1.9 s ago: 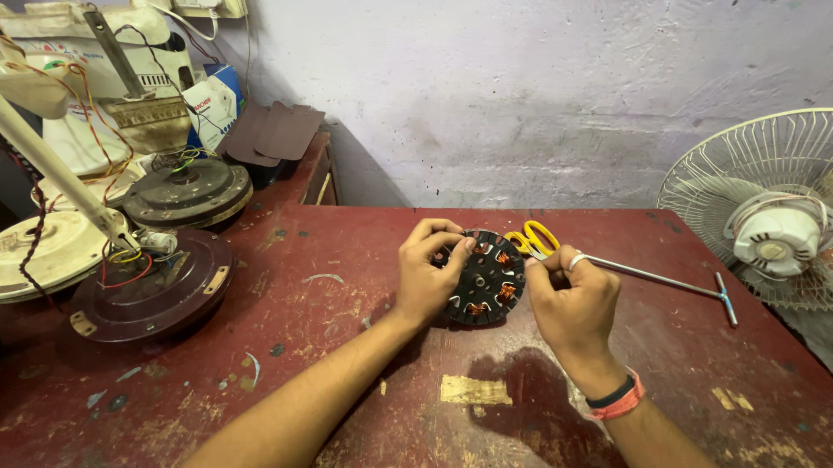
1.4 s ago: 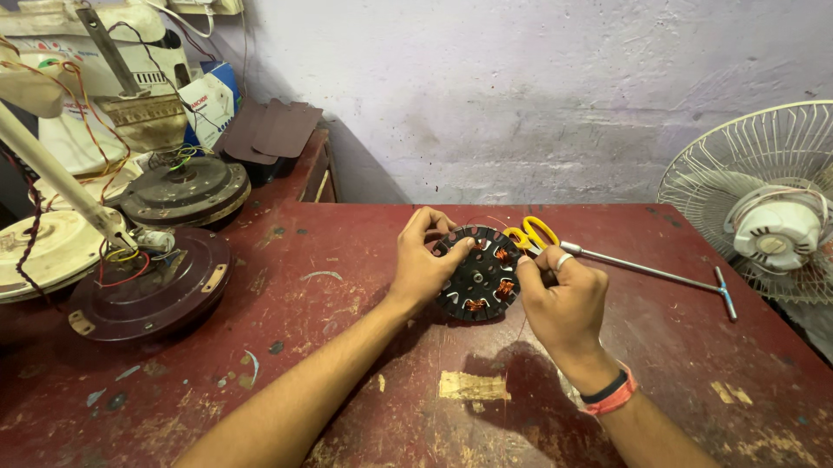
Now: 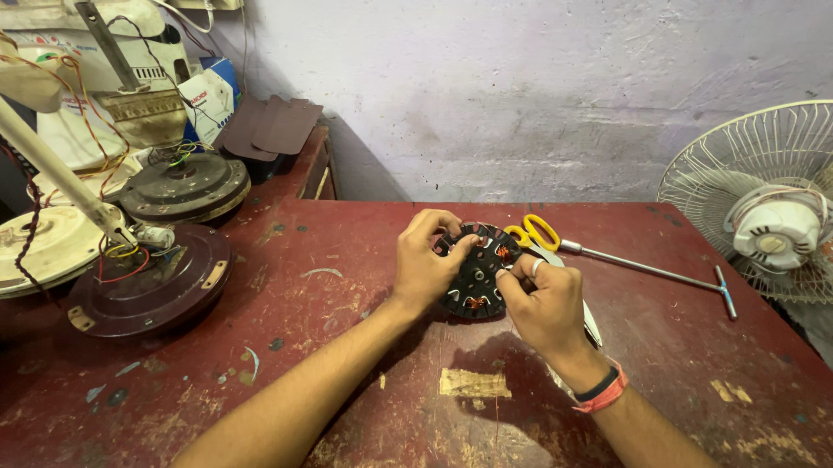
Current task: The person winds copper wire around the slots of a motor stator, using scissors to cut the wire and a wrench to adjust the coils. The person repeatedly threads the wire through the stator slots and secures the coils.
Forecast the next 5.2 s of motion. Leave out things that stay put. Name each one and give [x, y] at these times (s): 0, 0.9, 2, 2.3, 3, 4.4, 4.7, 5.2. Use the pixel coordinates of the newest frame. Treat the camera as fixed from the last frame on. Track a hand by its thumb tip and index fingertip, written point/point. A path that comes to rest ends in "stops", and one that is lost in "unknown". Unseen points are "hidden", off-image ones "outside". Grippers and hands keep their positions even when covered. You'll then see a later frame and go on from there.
thin copper wire strand: [500, 274] [496, 253] [498, 253] [498, 254] [487, 352] [443, 354] [466, 294] [456, 329]
left hand: [473, 237]/[458, 229] [476, 240]/[469, 226] [470, 244]/[475, 243] [473, 242]/[477, 244] [466, 243]/[469, 244] [474, 241]/[479, 241] [473, 246]/[476, 249] [466, 240]/[474, 238]
right hand: [506, 270]/[512, 289] [497, 256]/[498, 262] [494, 254]/[496, 275] [496, 252]/[497, 272] [473, 294]/[481, 314] [467, 322]/[448, 312] [443, 383]/[427, 368] outside

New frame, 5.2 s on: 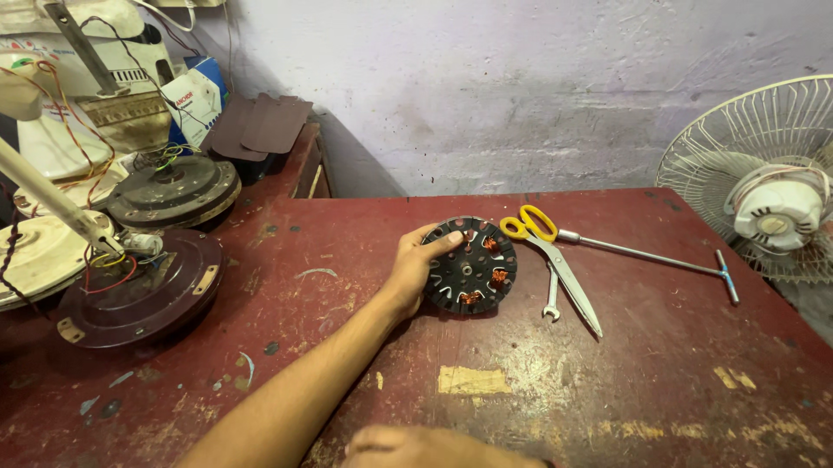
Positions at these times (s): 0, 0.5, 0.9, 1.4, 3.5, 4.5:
thin copper wire strand: [449, 325] [474, 316] [486, 315] [483, 318] [459, 310] [464, 304]
left hand: [457, 234]/[466, 231] [456, 236]/[463, 234] [467, 247]/[472, 246] [468, 240]/[469, 237] [451, 237]/[455, 233] [438, 262]/[468, 245]
right hand: outside [491, 256]/[522, 204] [490, 249]/[506, 204] [479, 242]/[498, 222] outside [480, 317]/[472, 316]

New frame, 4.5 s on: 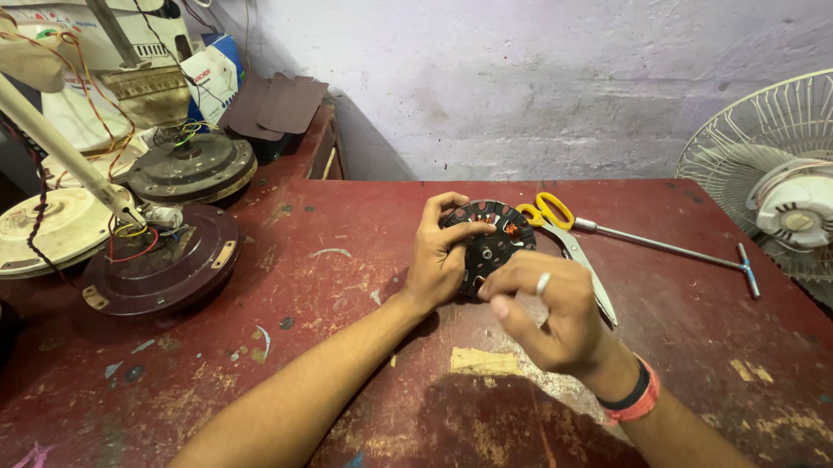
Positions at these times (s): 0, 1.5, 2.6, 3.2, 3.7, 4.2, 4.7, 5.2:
thin copper wire strand: [485, 285] [557, 377] [554, 306] [571, 298] [570, 304] [570, 312] [501, 257] [499, 257]
left hand: [456, 243]/[488, 227] [487, 226]/[472, 209] [488, 230]/[476, 201] [481, 226]/[476, 214] [477, 223]/[479, 215] [476, 224]/[478, 221] [475, 223]/[475, 223] [477, 216]/[483, 203]
right hand: [501, 298]/[493, 296] [500, 255]/[505, 211] [509, 242]/[506, 222] [511, 238]/[503, 218] [503, 240]/[499, 232] [499, 239]/[497, 236] [487, 264]/[492, 265] [471, 277]/[476, 279]

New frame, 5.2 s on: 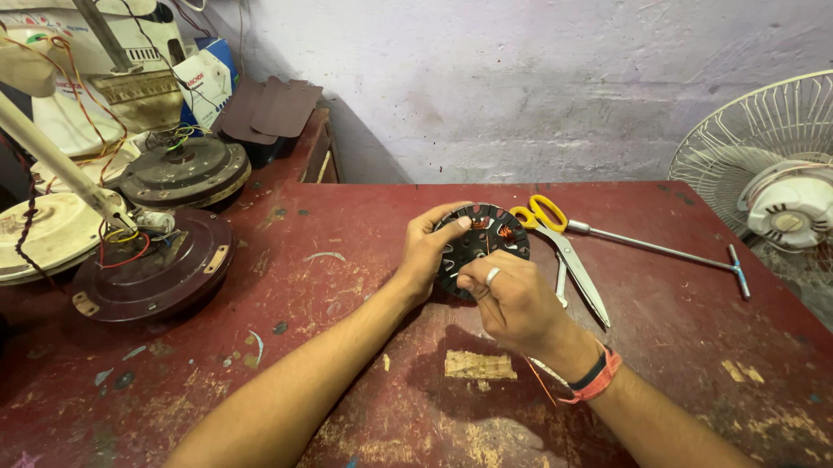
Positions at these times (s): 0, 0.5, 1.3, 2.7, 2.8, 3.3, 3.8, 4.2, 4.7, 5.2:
thin copper wire strand: [489, 260] [465, 266] [490, 286] [497, 299] [497, 298] [472, 258] [475, 270] [490, 246] [481, 250] [408, 335]
left hand: [468, 219]/[474, 206] [480, 221]/[477, 211] [473, 222]/[474, 207] [477, 223]/[479, 211] [476, 222]/[478, 211] [475, 221]/[474, 211] [473, 223]/[472, 210] [458, 223]/[471, 198] [457, 239]/[492, 231] [450, 252]/[488, 236]
right hand: [462, 280]/[467, 282] [458, 314]/[447, 311] outside [502, 226]/[508, 204] [500, 235]/[505, 207] [477, 263]/[468, 264] outside [501, 252]/[494, 237] [490, 259]/[483, 251] [422, 405]/[407, 392]

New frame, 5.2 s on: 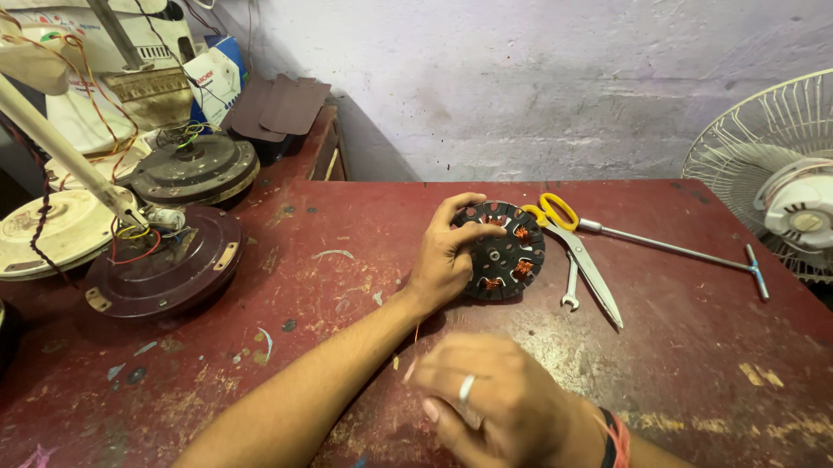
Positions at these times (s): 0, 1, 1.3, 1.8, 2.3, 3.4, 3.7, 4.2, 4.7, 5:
thin copper wire strand: [418, 331] [552, 334] [552, 334] [552, 342] [533, 346] [527, 349] [522, 347] [520, 333] [522, 329] [538, 349]
left hand: [460, 249]/[500, 233] [477, 233]/[467, 224] [484, 225]/[474, 219] [483, 213]/[482, 207] [484, 215]/[486, 193] [489, 221]/[491, 195] [487, 223]/[503, 192] [487, 218]/[486, 194] [490, 217]/[493, 197] [490, 218]/[493, 198]
right hand: [434, 402]/[418, 388] [542, 225]/[547, 220] [541, 231]/[544, 229] [538, 235]/[537, 231] [505, 252]/[508, 223] [497, 251]/[504, 227] [496, 248]/[501, 222] [497, 246]/[503, 222] [519, 230]/[537, 204] [524, 220]/[526, 208]

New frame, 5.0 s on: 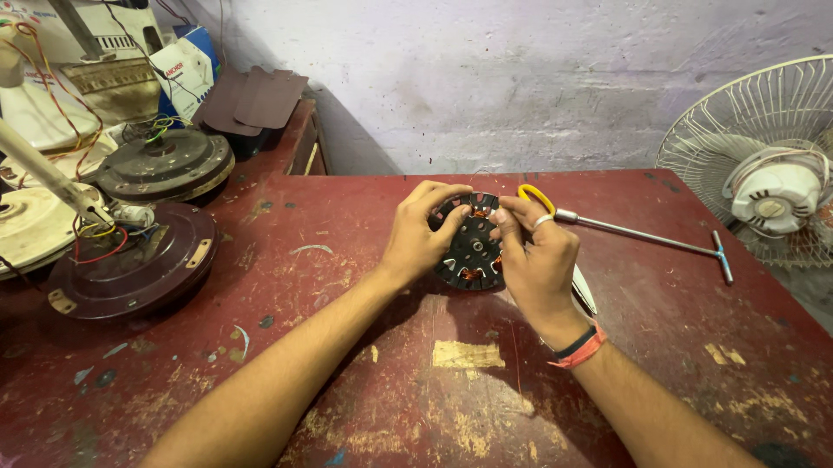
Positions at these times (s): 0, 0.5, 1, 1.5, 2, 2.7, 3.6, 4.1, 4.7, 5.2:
thin copper wire strand: [514, 338] [513, 340] [511, 343] [496, 283] [472, 257] [460, 259] [452, 287] [461, 281] [462, 276] [464, 275]
left hand: [466, 209]/[469, 190] [459, 210]/[466, 188] [464, 206]/[472, 206] [467, 217]/[472, 217] [463, 218]/[470, 215] [467, 215]/[469, 217] [463, 215]/[467, 215] [468, 211]/[472, 211] [467, 213]/[462, 186] [469, 213]/[467, 191]
right hand: [500, 211]/[501, 199] [499, 217]/[498, 204] [488, 223]/[488, 212] [495, 237]/[477, 224] [488, 269]/[476, 259] [481, 282]/[456, 275] outside [388, 433]/[380, 380] [397, 426]/[396, 386] [399, 415]/[402, 387]

